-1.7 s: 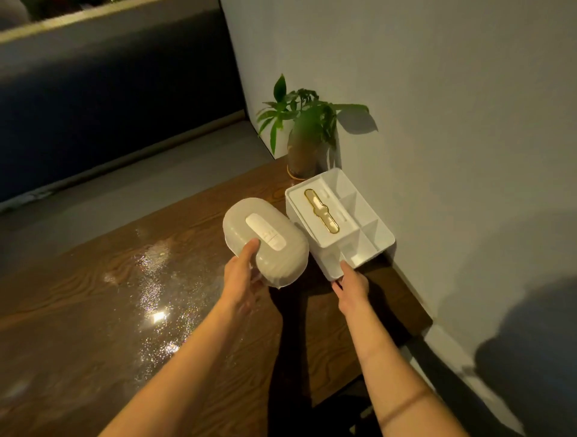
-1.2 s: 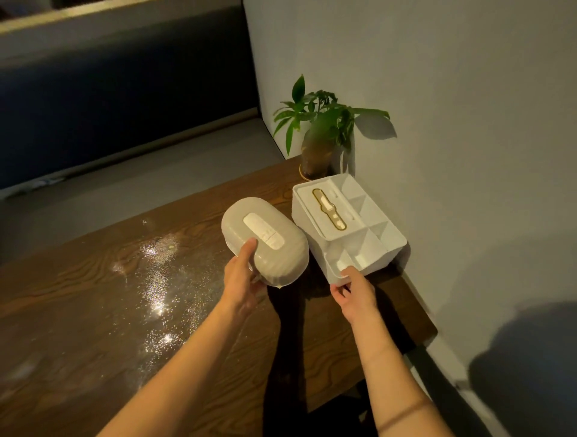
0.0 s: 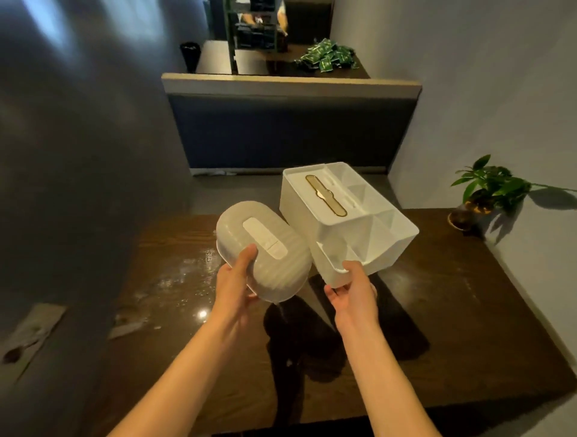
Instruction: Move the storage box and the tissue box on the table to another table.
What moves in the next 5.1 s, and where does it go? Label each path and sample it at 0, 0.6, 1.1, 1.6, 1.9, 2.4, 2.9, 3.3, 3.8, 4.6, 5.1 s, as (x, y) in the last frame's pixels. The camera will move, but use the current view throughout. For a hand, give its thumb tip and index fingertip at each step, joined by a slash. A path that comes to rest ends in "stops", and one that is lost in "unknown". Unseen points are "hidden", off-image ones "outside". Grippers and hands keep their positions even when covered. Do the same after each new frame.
oval white tissue box: (264, 250) (97, 301) outside outside outside outside hidden hidden hidden hidden hidden
white storage box with compartments: (346, 221) (180, 222) (51, 223) outside outside outside hidden hidden hidden hidden hidden
left hand: (253, 249)/(253, 252) (74, 309)/(84, 318) outside outside outside unknown
right hand: (339, 263)/(343, 265) (193, 272)/(205, 271) (53, 274)/(75, 271) outside outside outside unknown

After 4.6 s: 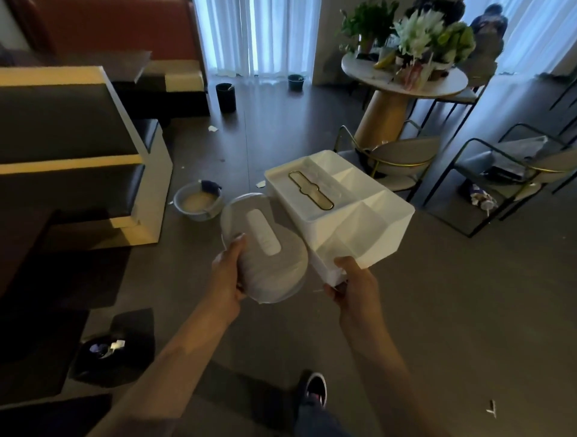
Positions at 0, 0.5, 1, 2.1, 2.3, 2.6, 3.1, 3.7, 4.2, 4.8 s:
oval white tissue box: (264, 248) (252, 139) (247, 98) (312, 54) (320, 57) (330, 56) (339, 62) (346, 64) (350, 57) (365, 59)
white storage box with compartments: (339, 214) (301, 105) (280, 66) (339, 33) (346, 37) (352, 36) (359, 46) (366, 59) (364, 46) (359, 49)
left hand: (243, 236)/(248, 238) (243, 112)/(246, 117) (235, 71)/(238, 78) (306, 26)/(307, 36) (316, 30)/(316, 39) (327, 31)/(326, 37) (337, 39)/(338, 43) (345, 42)/(346, 45) (348, 32)/(348, 37) (360, 35)/(360, 42)
right hand: (336, 262)/(338, 250) (298, 128)/(302, 125) (276, 79)/(280, 80) (328, 40)/(330, 44) (335, 42)/(336, 47) (342, 43)/(343, 42) (348, 49)/(348, 49) (356, 57)/(357, 63) (359, 43)/(359, 46) (361, 36)/(361, 35)

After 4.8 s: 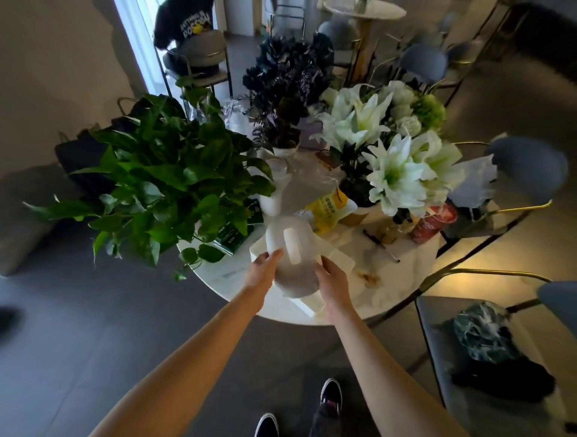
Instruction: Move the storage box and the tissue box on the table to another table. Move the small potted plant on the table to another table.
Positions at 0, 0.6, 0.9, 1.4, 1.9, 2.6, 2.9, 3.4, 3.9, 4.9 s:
left hand: (279, 250)/(273, 252) (293, 242)/(301, 244) (385, 271)/(400, 281) outside unknown
right hand: (313, 261)/(308, 258) (349, 265)/(350, 252) (452, 304)/(444, 293) outside unknown

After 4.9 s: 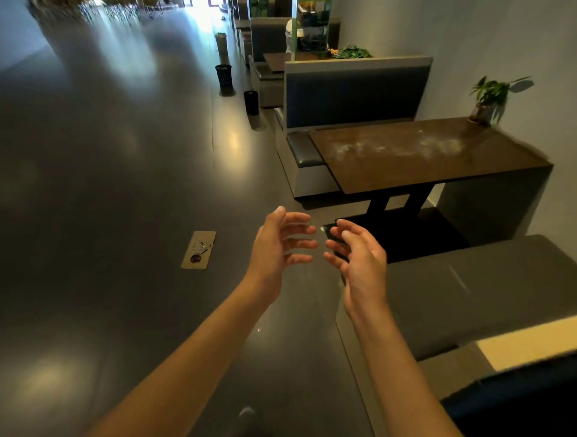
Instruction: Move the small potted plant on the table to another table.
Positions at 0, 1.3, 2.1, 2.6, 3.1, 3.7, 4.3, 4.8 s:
left hand: (281, 208)/(312, 222) (338, 80)/(349, 87) (365, 85)/(374, 89) (396, 90)/(405, 93) (442, 88)/(451, 91) (469, 86)/(477, 90) (478, 101)/(478, 108) (479, 106)/(480, 107)
right hand: (345, 234)/(337, 224) (362, 91)/(359, 87) (390, 90)/(386, 87) (421, 94)/(418, 92) (466, 90)/(463, 88) (491, 91)/(488, 91) (493, 105)/(491, 109) (487, 108)/(486, 112)

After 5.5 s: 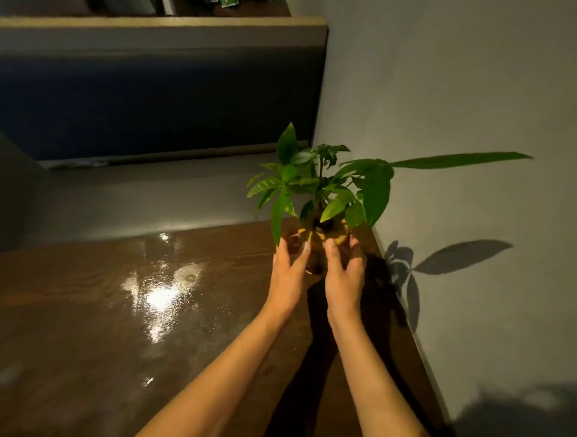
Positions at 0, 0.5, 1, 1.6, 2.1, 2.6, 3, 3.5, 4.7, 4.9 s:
small green plant in a glass pot: (319, 214) (88, 269) outside hidden hidden hidden hidden hidden hidden hidden
left hand: (312, 239)/(305, 230) (53, 332)/(54, 321) outside unknown
right hand: (329, 240)/(338, 231) (106, 327)/(123, 307) outside outside outside unknown

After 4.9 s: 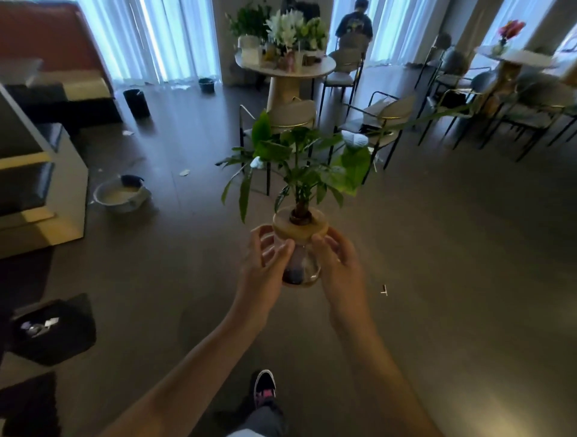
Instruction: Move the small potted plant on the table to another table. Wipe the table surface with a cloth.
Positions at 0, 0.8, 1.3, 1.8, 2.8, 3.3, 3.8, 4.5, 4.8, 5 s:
small green plant in a glass pot: (301, 209) (266, 82) (229, 44) (194, 20) (237, 16) (251, 33) (254, 43) stops
left hand: (290, 239)/(283, 227) (262, 92)/(258, 92) (227, 56)/(223, 50) (192, 28)/(189, 29) (229, 17)/(234, 18) (239, 29)/(246, 36) (244, 37)/(250, 49) (236, 39)/(241, 42) (214, 29)/(219, 30) (190, 21)/(195, 26)
right hand: (315, 233)/(319, 223) (274, 91)/(275, 90) (237, 50)/(236, 53) (201, 28)/(202, 28) (240, 25)/(239, 20) (251, 38)/(254, 39) (253, 47)/(256, 48) (242, 38)/(245, 41) (223, 26)/(224, 27) (201, 25)/(201, 23)

